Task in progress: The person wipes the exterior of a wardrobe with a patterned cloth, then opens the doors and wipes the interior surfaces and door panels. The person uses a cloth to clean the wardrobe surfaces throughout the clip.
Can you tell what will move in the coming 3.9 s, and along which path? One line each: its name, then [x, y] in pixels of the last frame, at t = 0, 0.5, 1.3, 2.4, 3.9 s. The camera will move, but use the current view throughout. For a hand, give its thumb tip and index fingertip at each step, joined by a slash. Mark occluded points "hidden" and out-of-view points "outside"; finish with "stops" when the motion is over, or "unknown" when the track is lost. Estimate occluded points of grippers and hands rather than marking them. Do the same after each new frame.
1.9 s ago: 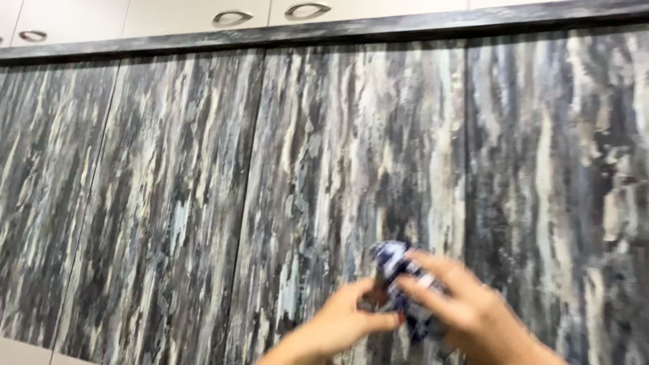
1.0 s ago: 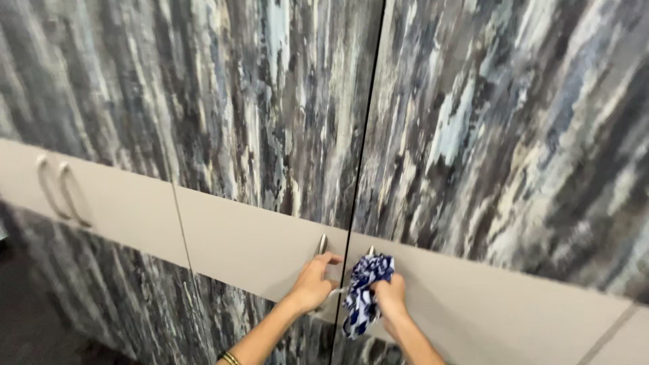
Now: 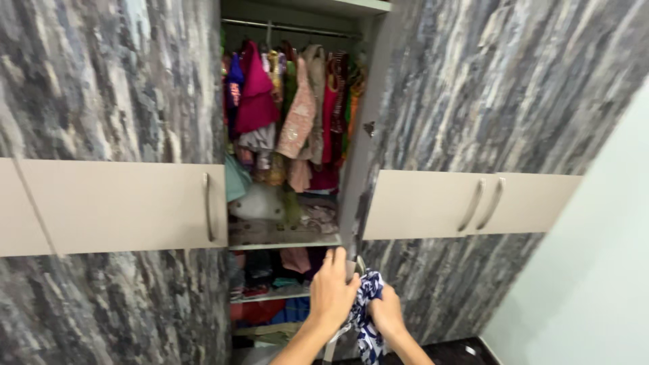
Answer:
blue and white floral cloth: [367, 314] [469, 314] [276, 239] [239, 220] [90, 91]
grey wardrobe door with streaked front: [365, 162] [433, 163] [406, 143] [406, 143] hidden
grey wardrobe door with streaked front: [127, 182] [127, 182] [125, 141] [117, 134] outside
left hand: [355, 274]/[342, 252] [446, 301]/[443, 266] [223, 209]/[209, 197] [207, 199]/[180, 207] outside
right hand: [372, 303]/[364, 290] [486, 305]/[478, 265] [288, 233]/[290, 209] [247, 213]/[246, 198] [101, 86]/[109, 60]

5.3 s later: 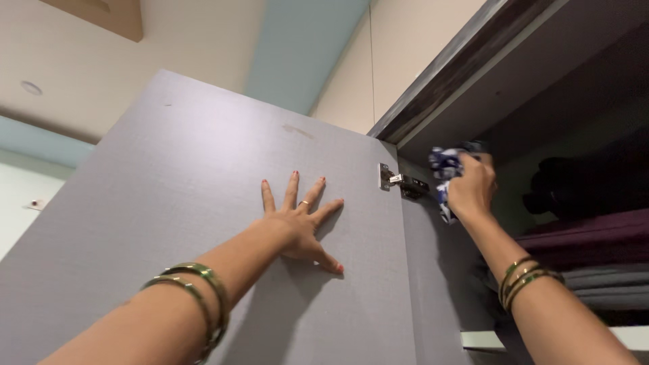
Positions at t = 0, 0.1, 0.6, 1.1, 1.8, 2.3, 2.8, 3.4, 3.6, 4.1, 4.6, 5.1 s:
blue and white floral cloth: [448, 177] [417, 178] [448, 195] [438, 247] [436, 242] [457, 244] [448, 246] [446, 250] [448, 248] [454, 247] [452, 250] [444, 249]
left hand: [337, 278]/[339, 201] [338, 279]/[340, 202] [341, 276]/[338, 203] [407, 243]/[397, 186] [404, 228]/[387, 171] stops
right hand: [457, 182]/[445, 159] [441, 182]/[421, 160] [452, 184]/[436, 179] [407, 170]/[409, 161] [409, 161]/[416, 162] [430, 163]/[433, 163] [411, 167]/[414, 163] [408, 167]/[415, 165] [413, 165]/[415, 166] [413, 171]/[413, 163] [415, 166]/[423, 166] [410, 167]/[416, 165]

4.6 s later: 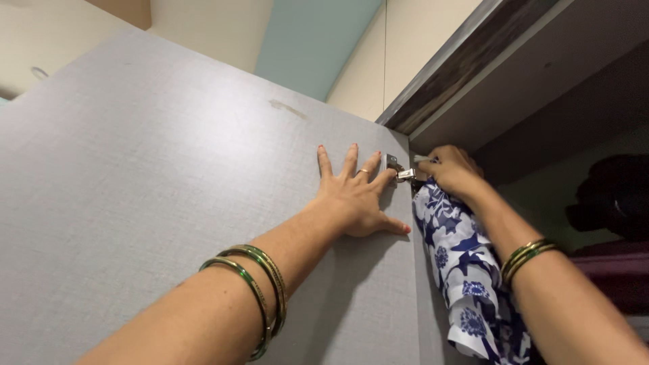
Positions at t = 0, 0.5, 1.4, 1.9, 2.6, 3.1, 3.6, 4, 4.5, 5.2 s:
blue and white floral cloth: [467, 269] [457, 268] [458, 260] outside hidden hidden hidden outside outside [402, 362]
left hand: [408, 234]/[390, 167] [408, 236]/[390, 170] [402, 201]/[388, 160] [246, 225]/[259, 222] outside unknown
right hand: [426, 166]/[435, 167] [419, 165]/[427, 164] [438, 154]/[432, 157] [265, 219]/[262, 224] outside unknown

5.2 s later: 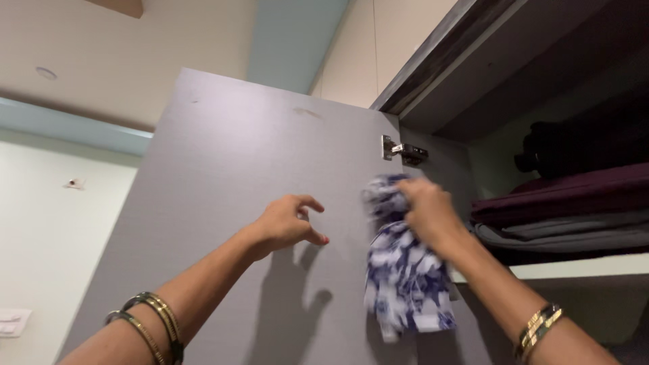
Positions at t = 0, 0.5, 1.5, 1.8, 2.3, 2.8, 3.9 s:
blue and white floral cloth: [404, 262] [439, 199] [464, 232] [443, 249] [388, 176] [355, 143] [326, 107]
grey wardrobe door with streaked front: [264, 228] [264, 228] [264, 228] [264, 228] [259, 210] [246, 193] [205, 184]
left hand: [325, 243]/[320, 214] [373, 222]/[372, 172] [367, 242]/[365, 181] [363, 240]/[361, 183] [268, 192]/[245, 137] [190, 140]/[151, 141] [173, 133]/[154, 148]
right hand: [414, 210]/[398, 191] [431, 160]/[427, 145] [452, 179]/[450, 177] [420, 197]/[414, 188] [385, 140]/[400, 115] [316, 135]/[346, 115] [289, 105]/[318, 95]

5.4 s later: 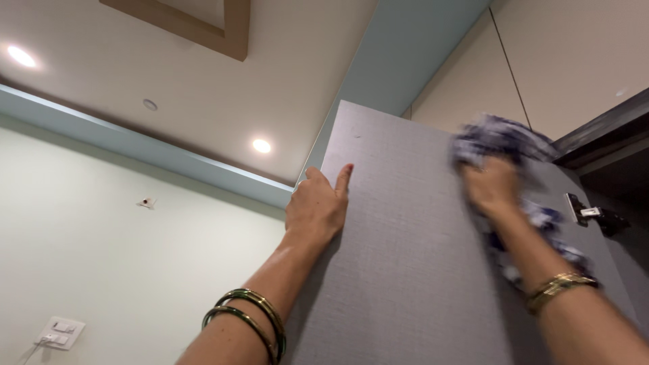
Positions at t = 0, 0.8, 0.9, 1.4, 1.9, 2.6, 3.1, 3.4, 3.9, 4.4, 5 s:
blue and white floral cloth: [507, 172] [392, 164] [395, 183] [406, 217] [432, 214] [411, 214] [414, 205] [407, 205] [446, 241] [375, 195] [495, 254]
grey wardrobe door with streaked front: [431, 248] [434, 256] [437, 260] [436, 251] [435, 248] [423, 251] [423, 249] [421, 252] [417, 247] [430, 258] [433, 272]
left hand: [349, 165]/[320, 189] [336, 171]/[318, 188] [335, 173]/[318, 187] [336, 183]/[316, 189] [335, 174]/[320, 192] stops
right hand: [462, 166]/[475, 181] [379, 148]/[364, 129] [381, 162]/[364, 139] [402, 198]/[377, 180] [399, 169]/[399, 145] [384, 158]/[358, 139] [396, 157]/[369, 136] [390, 157]/[364, 137] [421, 215]/[410, 181] [341, 164]/[351, 143] [478, 226]/[486, 192]

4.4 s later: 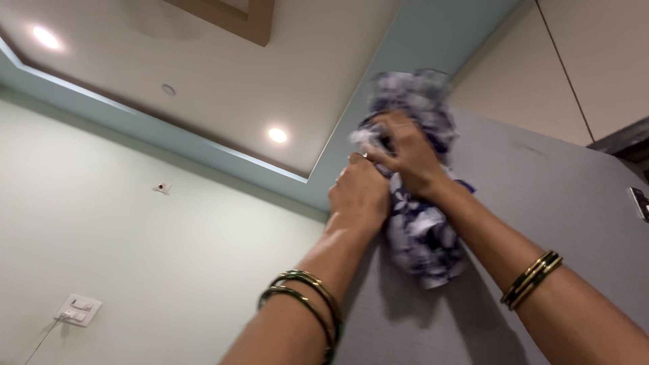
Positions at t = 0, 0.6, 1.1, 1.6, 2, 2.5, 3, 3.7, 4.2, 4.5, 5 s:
blue and white floral cloth: [418, 182] [545, 251] [585, 299] outside outside outside [485, 281] [447, 217] [410, 210] [381, 277] [543, 248]
grey wardrobe door with streaked front: [492, 248] [487, 267] [515, 292] [545, 325] [545, 325] [545, 325] [539, 324] outside outside outside outside
left hand: [378, 157]/[362, 168] [381, 156]/[353, 165] [546, 224]/[508, 172] [603, 274]/[569, 218] [603, 274]/[568, 219] [471, 224]/[454, 169] [389, 227]/[330, 214] [356, 249]/[329, 274] [343, 243]/[340, 287] [344, 248]/[348, 291] [347, 248]/[332, 267]
right hand: [384, 148]/[392, 127] [527, 220]/[536, 185] [589, 258]/[598, 254] outside outside outside/[594, 351] [472, 303]/[453, 256] [413, 227]/[416, 188] [391, 211]/[396, 184] [363, 310]/[360, 252] [491, 231]/[536, 208]

